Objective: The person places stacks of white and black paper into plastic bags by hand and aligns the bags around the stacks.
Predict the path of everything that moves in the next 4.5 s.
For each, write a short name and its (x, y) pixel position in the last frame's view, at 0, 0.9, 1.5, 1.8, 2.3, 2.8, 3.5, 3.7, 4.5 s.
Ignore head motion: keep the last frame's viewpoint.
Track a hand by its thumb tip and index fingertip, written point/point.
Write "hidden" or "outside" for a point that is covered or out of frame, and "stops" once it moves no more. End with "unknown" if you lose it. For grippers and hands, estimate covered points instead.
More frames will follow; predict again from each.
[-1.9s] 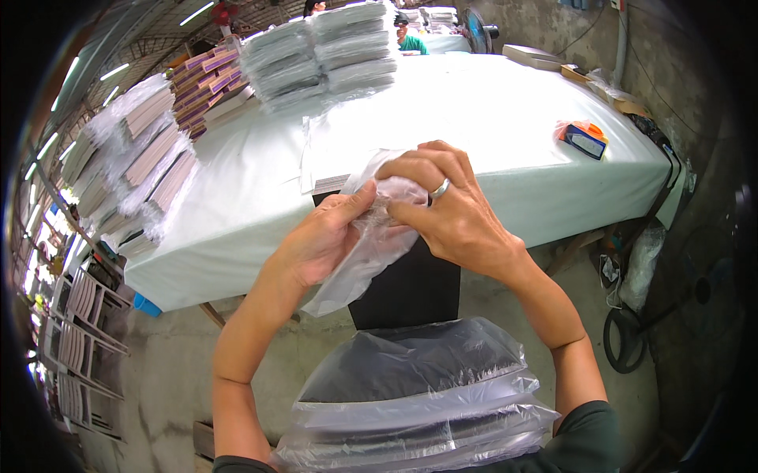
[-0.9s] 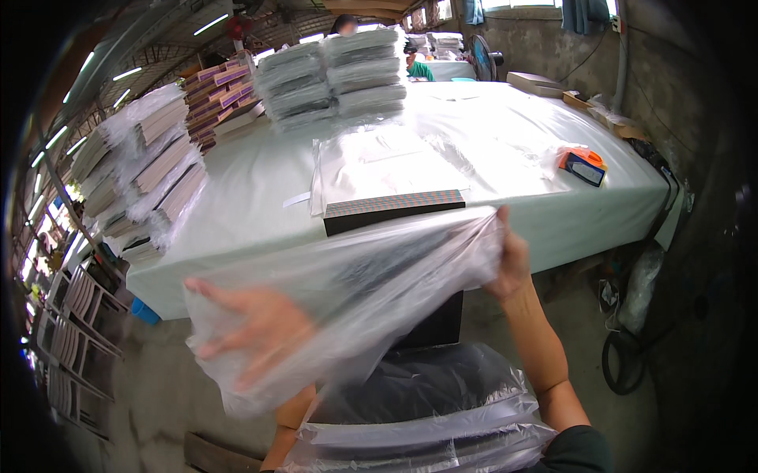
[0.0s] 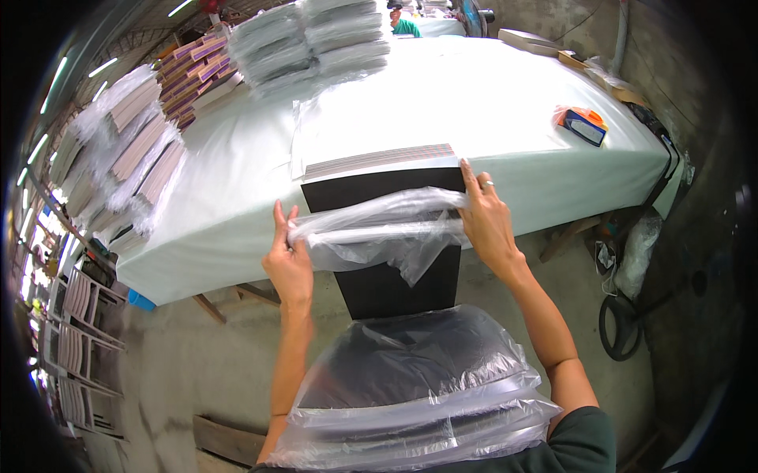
clear plastic bag: (381, 231) (411, 348) (404, 348) stops
stack of black and white paper: (393, 248) (411, 352) (404, 352) stops
clear plastic bag: hidden hidden (364, 118) (368, 121) (385, 114) (390, 107) (367, 114) (367, 116) (375, 116)
left hand: (294, 234)/(277, 200) (345, 332)/(344, 325) (266, 175)/(261, 151) (331, 132)/(332, 112) (377, 115)/(369, 102) (373, 107)/(377, 95) (365, 114)/(359, 100) (369, 124)/(355, 102) (352, 101)/(361, 108)
right hand: (464, 207)/(466, 164) (463, 311)/(465, 305) (435, 133)/(438, 127) (421, 120)/(425, 120) (405, 78)/(414, 85) (411, 69)/(422, 72) (356, 102)/(379, 97) (355, 108)/(381, 99) (390, 105)/(388, 95)

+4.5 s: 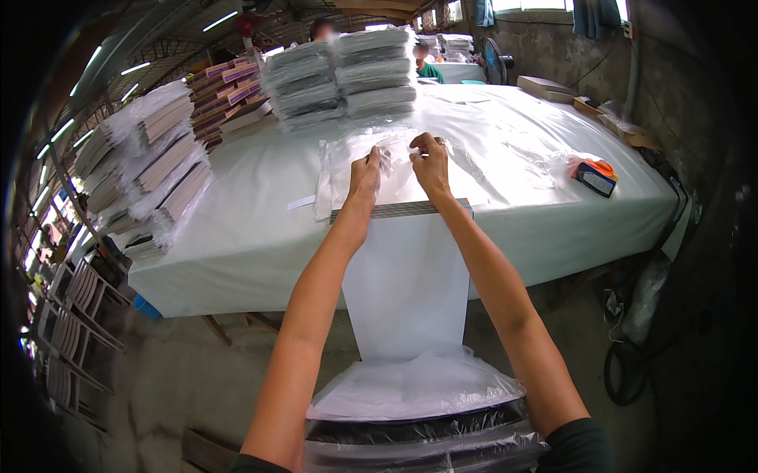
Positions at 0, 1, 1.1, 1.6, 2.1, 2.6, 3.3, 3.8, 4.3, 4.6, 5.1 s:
clear plastic bag: (399, 166) (396, 165) (397, 163) (400, 164) (394, 160) (394, 164) (390, 170) (363, 152) (241, 168) (223, 194) (334, 152)
left hand: (378, 149)/(386, 156) (394, 154)/(389, 166) (394, 157)/(389, 168) (398, 167)/(390, 177) (390, 161)/(385, 174) (395, 157)/(395, 174) (363, 142)/(377, 145) (315, 144)/(322, 136) (179, 199)/(188, 187) (199, 193)/(211, 179) (334, 145)/(349, 141)
right hand: (414, 155)/(413, 146) (412, 183)/(413, 175) (412, 185)/(410, 174) (400, 188)/(410, 180) (395, 188)/(409, 182) (394, 177)/(412, 174) (412, 178)/(408, 161) (414, 186)/(413, 176) (417, 164)/(427, 157) (423, 175)/(432, 160) (356, 155)/(373, 135)

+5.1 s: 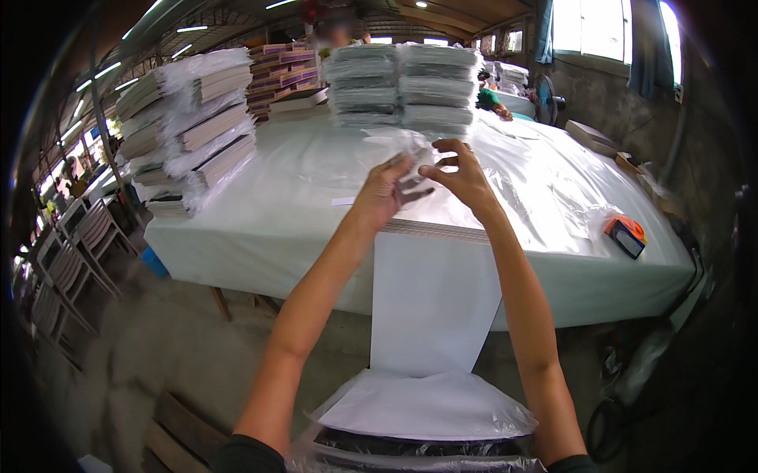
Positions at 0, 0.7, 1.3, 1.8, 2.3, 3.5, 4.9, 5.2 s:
clear plastic bag: (403, 160) (330, 178) (284, 162) (397, 153) (344, 200) (371, 184) (383, 315) (439, 336)
clear plastic bag: (432, 189) (445, 188) (450, 187) (468, 193) (479, 201) (510, 220) (528, 235) (528, 235)
left hand: (405, 153)/(419, 152) (286, 164)/(296, 156) (271, 148)/(282, 135) (416, 161)/(422, 156) (428, 215)/(432, 207) (412, 174)/(414, 166) (443, 312)/(456, 320) (434, 324)/(442, 329)
right hand: (425, 168)/(442, 153) (495, 195)/(499, 193) (497, 218)/(502, 205) (498, 227)/(492, 215) (506, 230)/(505, 218) (502, 225)/(503, 223) (449, 343)/(433, 322) (495, 316)/(502, 307)

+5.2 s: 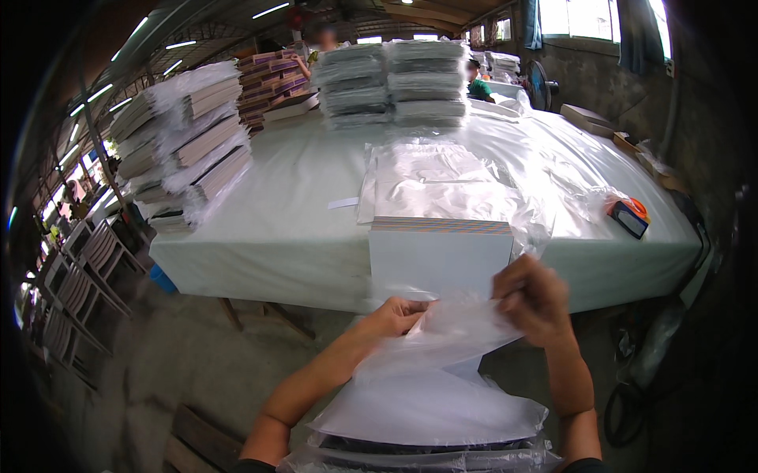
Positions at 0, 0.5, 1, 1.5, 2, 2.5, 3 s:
clear plastic bag: (438, 331) (406, 326) (426, 321) (405, 322) (369, 345) (396, 339) (441, 303)
left hand: (435, 319)/(444, 324) (457, 357)/(450, 324) (363, 313)/(377, 308) (339, 308)/(346, 293) (337, 304)/(338, 280) (335, 340)/(345, 309) (356, 297)/(363, 262)
right hand: (490, 308)/(498, 298) (450, 296)/(458, 291) (527, 274)/(498, 285) (515, 279)/(491, 290) (458, 385)/(437, 389) (487, 384)/(482, 377) (517, 299)/(509, 264)

